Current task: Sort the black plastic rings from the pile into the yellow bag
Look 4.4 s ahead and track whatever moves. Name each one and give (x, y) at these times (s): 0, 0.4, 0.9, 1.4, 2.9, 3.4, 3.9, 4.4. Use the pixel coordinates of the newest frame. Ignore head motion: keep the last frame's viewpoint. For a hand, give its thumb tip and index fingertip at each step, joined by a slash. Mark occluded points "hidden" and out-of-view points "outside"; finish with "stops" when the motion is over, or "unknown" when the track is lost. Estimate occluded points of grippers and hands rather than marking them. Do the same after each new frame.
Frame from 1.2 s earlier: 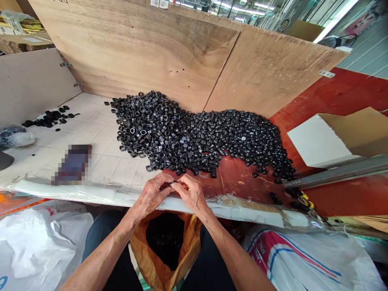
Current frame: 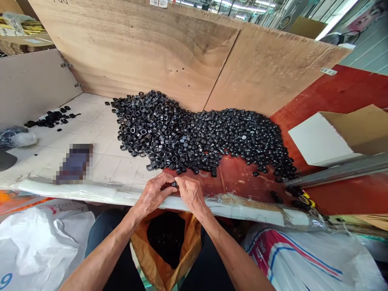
black plastic ring: (174, 184) (173, 182) (172, 183) (172, 196) hidden hidden hidden hidden
left hand: (175, 188)/(175, 183) (174, 185)/(171, 181) (174, 186)/(173, 182) (174, 203)/(171, 198) (163, 179)/(161, 174) (165, 182)/(162, 178) (166, 184)/(169, 178) (165, 184)/(166, 179)
right hand: (178, 178)/(177, 188) (179, 182)/(178, 190) (177, 184)/(175, 184) (177, 200)/(174, 199) (172, 180)/(171, 178) (172, 179)/(175, 181) (169, 181)/(167, 176) (171, 179)/(170, 177)

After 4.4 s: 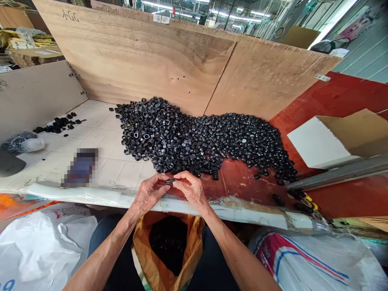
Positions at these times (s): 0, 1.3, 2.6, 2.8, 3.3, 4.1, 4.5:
black plastic ring: (169, 182) (170, 185) (169, 183) (169, 183) (169, 182) (170, 183) (172, 190)
left hand: (169, 187)/(169, 182) (171, 188)/(170, 184) (169, 186)/(169, 182) (169, 186)/(169, 182) (170, 186)/(170, 182) (170, 186)/(170, 182) (169, 196)/(173, 192)
right hand: (175, 182)/(174, 180) (174, 183)/(172, 187) (173, 184)/(176, 190) (171, 186)/(172, 186) (173, 184)/(172, 185) (174, 185)/(172, 184) (172, 189)/(177, 197)

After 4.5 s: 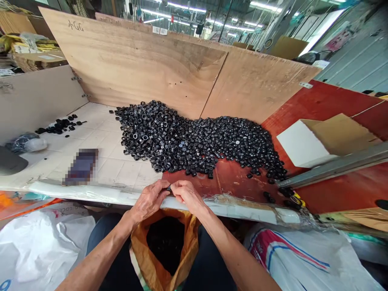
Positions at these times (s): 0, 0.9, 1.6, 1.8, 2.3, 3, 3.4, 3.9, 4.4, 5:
black plastic ring: hidden (163, 177) (166, 186) (167, 187) (166, 181) (167, 183) (167, 184) (169, 184) (169, 186) (170, 183)
left hand: (166, 193)/(170, 190) (164, 180)/(164, 172) (168, 187)/(169, 183) (168, 189)/(170, 185) (168, 185)/(165, 179) (168, 188)/(167, 181) (168, 189)/(167, 182) (168, 188)/(168, 182) (168, 189)/(170, 185) (168, 187)/(168, 182)
right hand: (169, 187)/(173, 194) (182, 183)/(182, 180) (176, 187)/(174, 182) (178, 186)/(177, 183) (179, 186)/(178, 183) (178, 187)/(178, 182) (171, 186)/(169, 181) (173, 187)/(170, 182) (172, 181)/(174, 192) (172, 187)/(169, 182)

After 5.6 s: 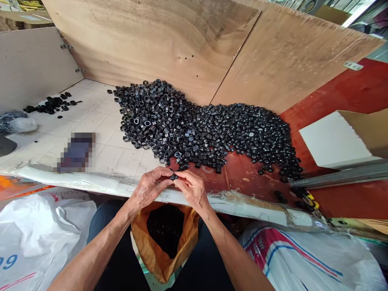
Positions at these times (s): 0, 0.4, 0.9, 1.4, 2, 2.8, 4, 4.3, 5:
left hand: (172, 181)/(173, 176) (172, 181)/(174, 177) (172, 181)/(174, 177) (171, 179)/(172, 175) (171, 180)/(172, 176) (169, 181)/(165, 176) (171, 177)/(165, 167) stops
right hand: (176, 180)/(173, 177) (175, 178)/(175, 175) (175, 178)/(176, 176) (173, 179)/(174, 184) (177, 179)/(177, 184) (197, 178)/(196, 176) (174, 172)/(170, 169) stops

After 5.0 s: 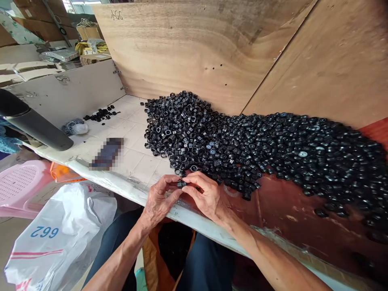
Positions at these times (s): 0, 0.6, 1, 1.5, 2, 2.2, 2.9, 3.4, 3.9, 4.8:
black plastic ring: (181, 184) (182, 187) (183, 188) (181, 185) (181, 185) (183, 186) (175, 205) hidden hidden hidden
black plastic ring: hidden hidden hidden hidden hidden hidden (194, 186) (192, 186) (185, 186) (187, 185)
left hand: (179, 190)/(179, 181) (182, 193)/(181, 185) (183, 193)/(181, 185) (179, 191)/(179, 182) (181, 191)/(180, 183) (183, 193)/(182, 184) (182, 205)/(181, 209) (193, 192)/(195, 183) (187, 189)/(188, 183) (185, 190)/(183, 184)
right hand: (185, 185)/(182, 183) (185, 189)/(180, 183) (184, 189)/(180, 186) (182, 191)/(185, 193) (187, 188)/(183, 187) (187, 189)/(185, 187) (199, 191)/(193, 183) (202, 187)/(198, 183) (192, 188)/(192, 182) (191, 188)/(186, 185)

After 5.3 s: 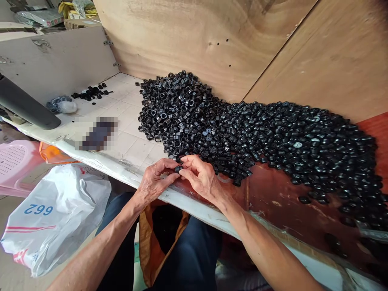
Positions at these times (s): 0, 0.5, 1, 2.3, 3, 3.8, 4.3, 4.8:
right hand: (182, 170)/(180, 162) (180, 169)/(180, 171) (178, 168)/(180, 173) (180, 168)/(179, 170) (180, 166)/(183, 176) (180, 167)/(176, 168) (179, 166)/(178, 157) (179, 168)/(175, 169)

